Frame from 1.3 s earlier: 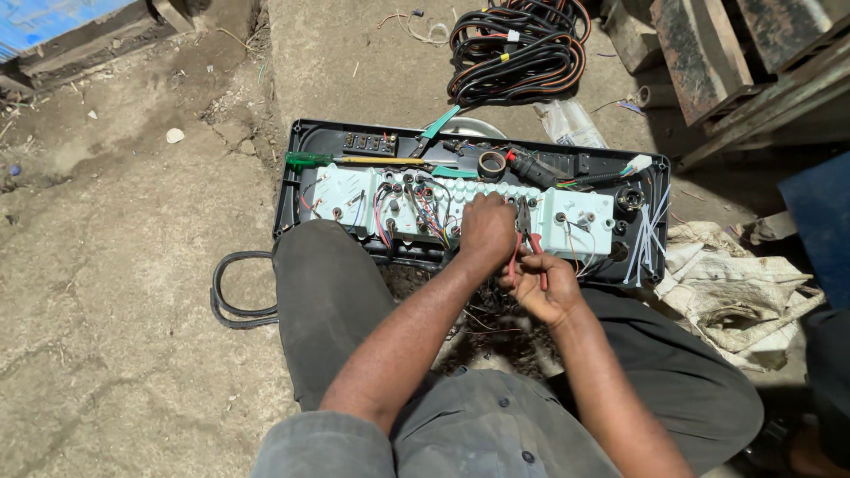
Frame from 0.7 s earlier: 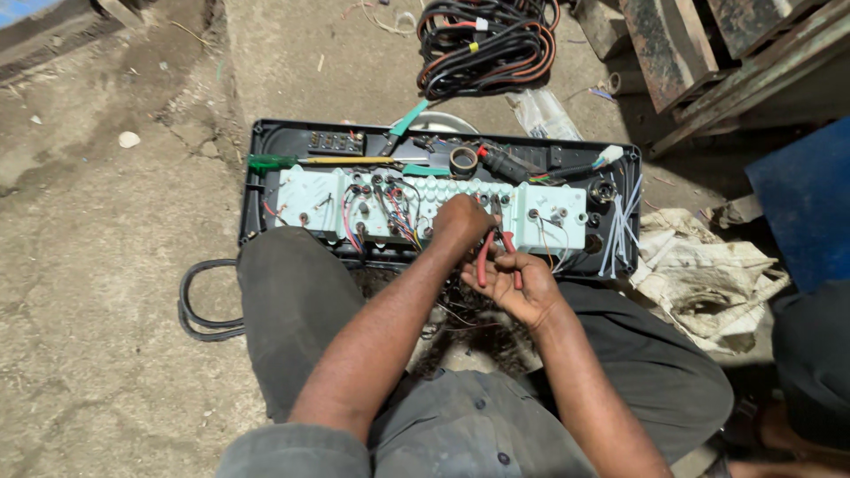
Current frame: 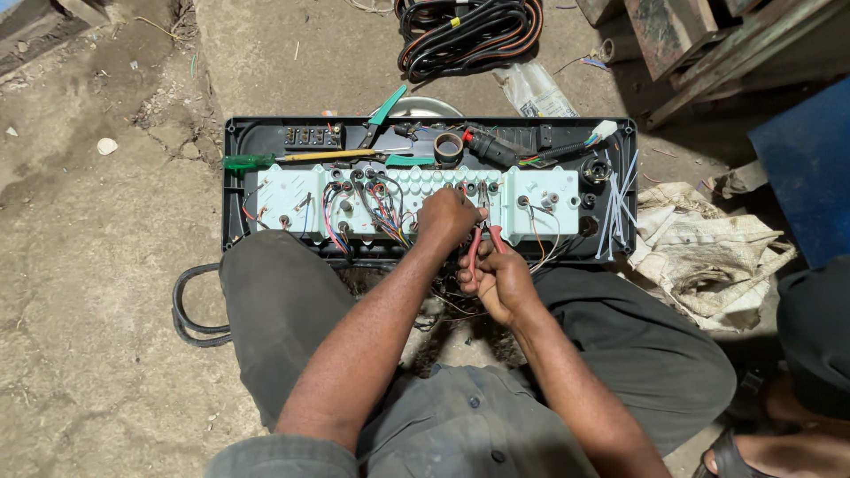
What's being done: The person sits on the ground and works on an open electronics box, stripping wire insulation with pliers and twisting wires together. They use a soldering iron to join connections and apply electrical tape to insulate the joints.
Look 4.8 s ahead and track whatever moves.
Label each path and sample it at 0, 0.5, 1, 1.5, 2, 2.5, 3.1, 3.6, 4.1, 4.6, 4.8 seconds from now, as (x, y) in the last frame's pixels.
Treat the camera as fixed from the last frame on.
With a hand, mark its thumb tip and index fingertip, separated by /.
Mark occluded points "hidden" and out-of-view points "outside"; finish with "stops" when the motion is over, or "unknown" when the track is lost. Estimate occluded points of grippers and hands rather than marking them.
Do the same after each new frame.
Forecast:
thin red wire: (474, 220) (476, 217) (466, 212) (466, 214) (464, 211) (463, 208) (461, 208) (460, 208) (476, 208) stops
left hand: (486, 213)/(471, 217) (478, 208)/(468, 206) (463, 186)/(468, 182) (463, 183)/(467, 179) (463, 188)/(474, 172) (456, 179)/(456, 153) (461, 191)/(451, 152) (467, 191)/(465, 162) (484, 202)/(480, 181) (488, 207)/(477, 189) (489, 207)/(476, 189)
right hand: (482, 265)/(483, 250) (482, 267)/(483, 253) (482, 267)/(483, 254) (486, 270)/(480, 249) (492, 274)/(489, 263) (494, 269)/(467, 244) (496, 244)/(471, 222) (474, 243)/(459, 224) (473, 237)/(466, 221) (485, 250)/(473, 240) (480, 252)/(471, 242)

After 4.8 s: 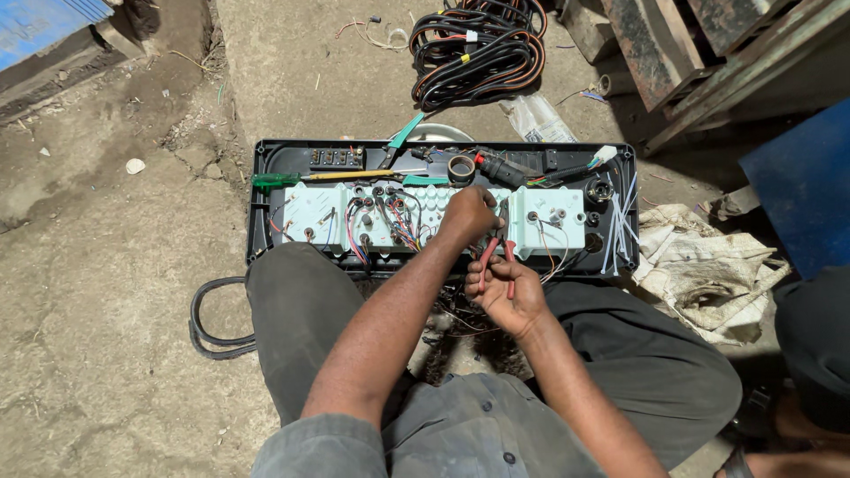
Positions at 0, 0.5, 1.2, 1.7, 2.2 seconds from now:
red-handled needle-nose pliers: (501, 243) (501, 243) (502, 244) (508, 246) (522, 253)
left hand: (502, 225)/(490, 208) (502, 224)/(488, 210) (501, 227)/(488, 210) (506, 225)/(493, 209) (504, 202)/(511, 183)
right hand: (495, 265)/(487, 255) (491, 270)/(493, 257) (492, 280)/(493, 265) (498, 281)/(501, 266) (520, 292)/(518, 280)

